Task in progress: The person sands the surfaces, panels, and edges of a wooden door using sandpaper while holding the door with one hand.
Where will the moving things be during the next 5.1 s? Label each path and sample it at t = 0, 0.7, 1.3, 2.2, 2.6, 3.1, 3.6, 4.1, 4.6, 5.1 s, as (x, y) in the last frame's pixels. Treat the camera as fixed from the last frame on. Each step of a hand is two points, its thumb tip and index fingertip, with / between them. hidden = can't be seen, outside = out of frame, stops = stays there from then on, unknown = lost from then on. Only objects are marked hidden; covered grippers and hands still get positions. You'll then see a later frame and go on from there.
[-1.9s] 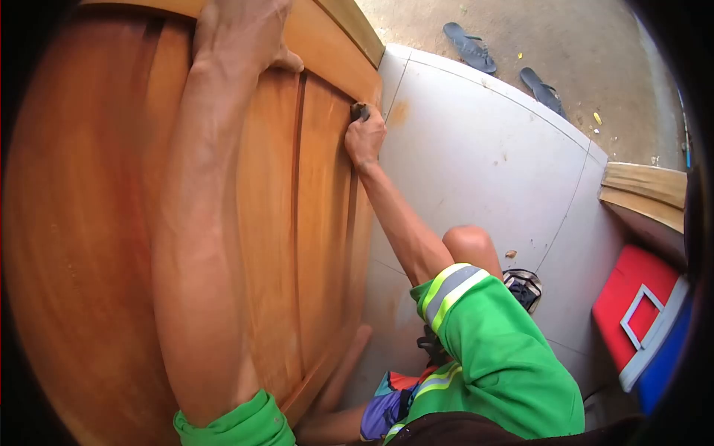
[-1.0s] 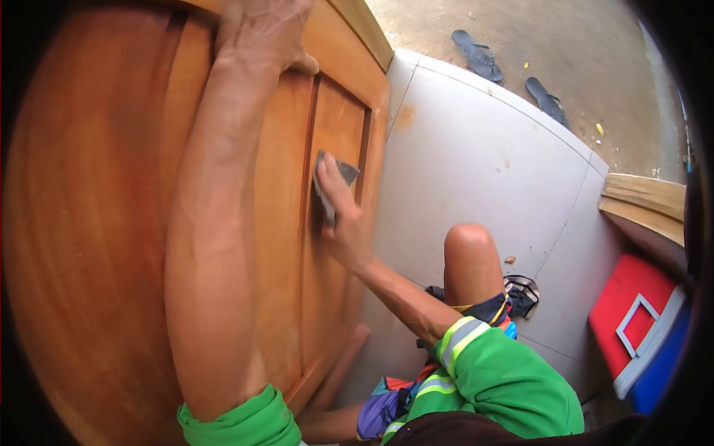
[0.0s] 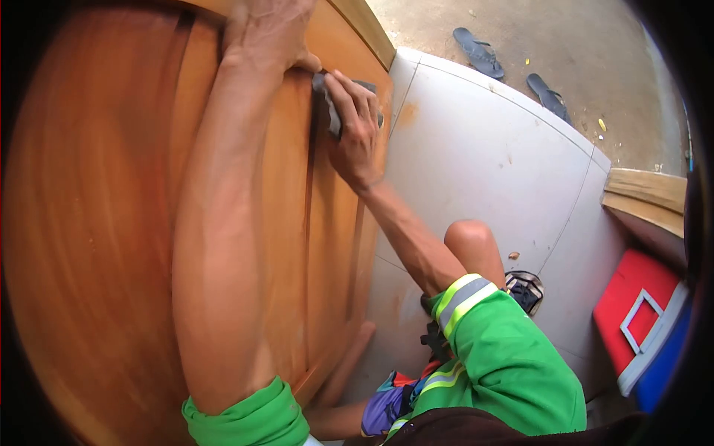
dark grey folded sandpaper: (340, 100) (359, 93) (355, 103) (368, 110) (368, 108) (362, 99) (354, 98) (353, 87) (366, 109) (363, 90)
left hand: (308, 60)/outside (307, 52)/outside (307, 43)/outside (308, 43)/outside (309, 48)/outside (306, 43)/outside (314, 52)/outside (311, 54)/outside (305, 39)/outside (313, 50)/outside
right hand: (329, 116)/(328, 76) (354, 96)/(360, 83) (355, 104)/(350, 95) (369, 107)/(365, 96) (368, 104)/(366, 97) (358, 112)/(353, 82) (363, 111)/(353, 72) (350, 106)/(348, 70) (373, 118)/(369, 84) (361, 104)/(355, 67)

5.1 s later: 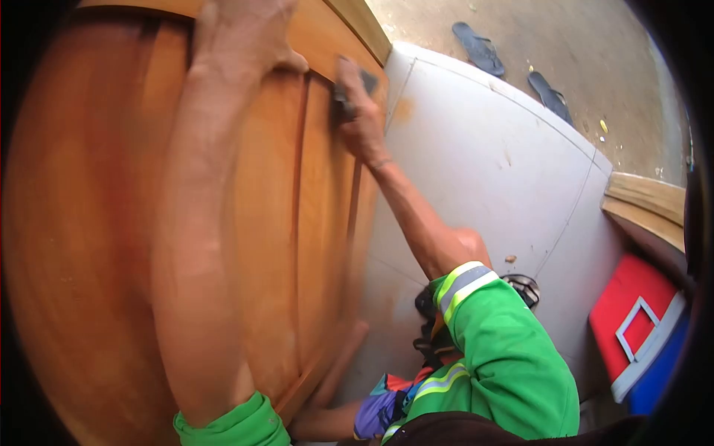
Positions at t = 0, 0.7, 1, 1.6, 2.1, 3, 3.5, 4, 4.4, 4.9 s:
dark grey folded sandpaper: (353, 89) (346, 47) (342, 48) (368, 49) (345, 54) (371, 76) (389, 80) (348, 51) (360, 75) (368, 43)
right hand: (350, 104)/(344, 64) (361, 63)/(356, 37) (326, 56)/(334, 27) (364, 42)/(359, 33) (354, 69)/(357, 45) (373, 86)/(371, 64) (388, 83)/(383, 75) (349, 63)/(353, 36) (350, 92)/(352, 64) (364, 45)/(357, 29)

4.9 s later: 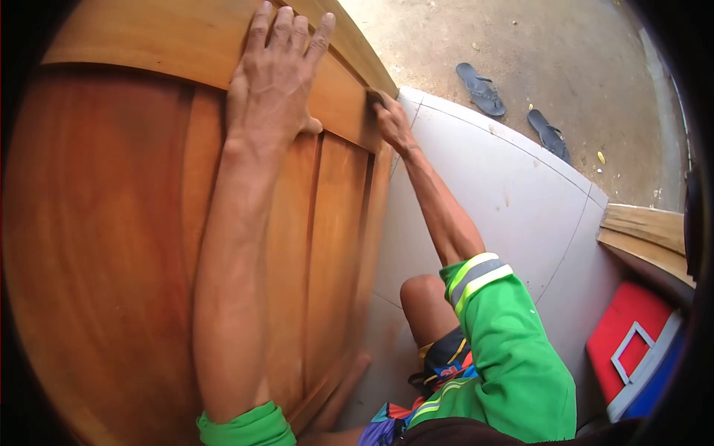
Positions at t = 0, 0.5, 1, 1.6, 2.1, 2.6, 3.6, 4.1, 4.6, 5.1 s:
dark grey folded sandpaper: (375, 98) (409, 104) (393, 127) (354, 102) (381, 117) (205, 70) (341, 91) (343, 78) (277, 61) (208, 33)
right hand: (371, 101)/(365, 83) (408, 105)/(403, 102) (392, 143)/(392, 121) (347, 126)/(347, 94) (370, 124)/(378, 110) (168, 124)/(167, 44) (310, 63)/(306, 32) (331, 57)/(327, 54) (262, 91)/(267, 37) (260, 109)/(255, 56)

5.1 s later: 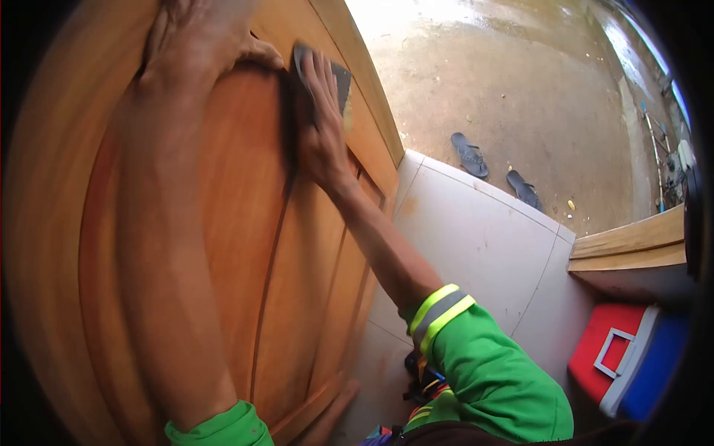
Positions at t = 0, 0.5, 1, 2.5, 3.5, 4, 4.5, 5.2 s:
dark grey folded sandpaper: (321, 81) (353, 91) (380, 139) (320, 82) (367, 118) (363, 120) (320, 78) hidden
left hand: (273, 49)/outside (264, 33)/outside (263, 41)/outside (264, 42)/outside (264, 47)/outside (263, 48)/outside (207, 61)/(190, 1) (192, 121)/(128, 72)
right hand: (341, 139)/(346, 106) (340, 105)/(344, 75) (375, 133)/(374, 121) (341, 137)/(344, 104) (358, 132)/(365, 105) (345, 131)/(352, 104) (298, 90)/(300, 52) unknown

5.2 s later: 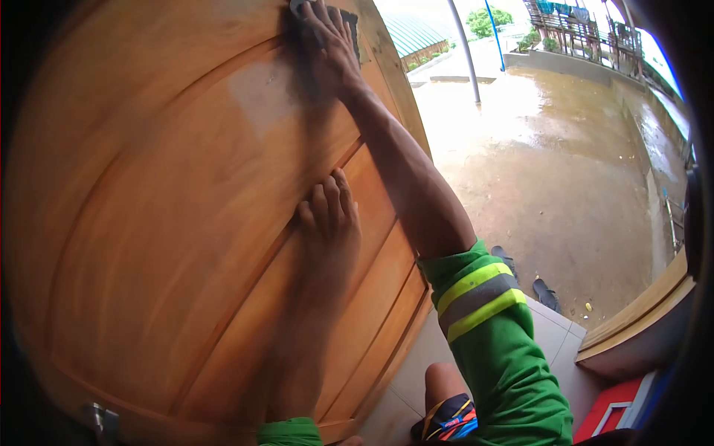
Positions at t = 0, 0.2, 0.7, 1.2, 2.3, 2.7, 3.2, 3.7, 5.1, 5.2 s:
dark grey folded sandpaper: (328, 25) (405, 170) (413, 168) (413, 170) (405, 139) (416, 159) (394, 142) (358, 81) (402, 125) (380, 57)
right hand: (301, 35)/(305, 5) (393, 177)/(397, 154) (406, 171)/(407, 153) (403, 173)/(408, 152) (400, 146)/(404, 130) (411, 150)/(406, 148) (386, 148)/(391, 128) (345, 95)/(347, 68) (383, 92)/(388, 73) (374, 58)/(379, 54)

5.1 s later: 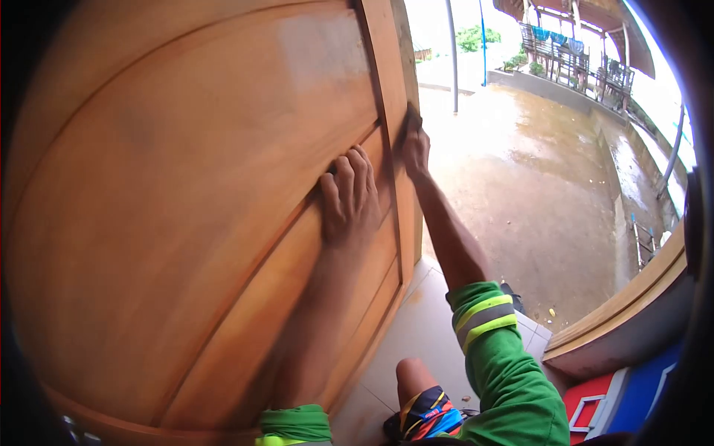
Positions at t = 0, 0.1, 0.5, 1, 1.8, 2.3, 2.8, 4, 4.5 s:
dark grey folded sandpaper: (413, 116) (405, 48) (415, 178) (410, 227) (428, 272) (443, 299) (356, 301) (346, 316) (389, 246)
right hand: (402, 81)/(407, 65) (402, 47)/(402, 45) (409, 130)/(409, 117) (399, 211)/(412, 195) (429, 276)/(424, 274) (441, 306)/(443, 295) (338, 319)/(352, 290) (327, 327)/(342, 299) (363, 253)/(384, 232)

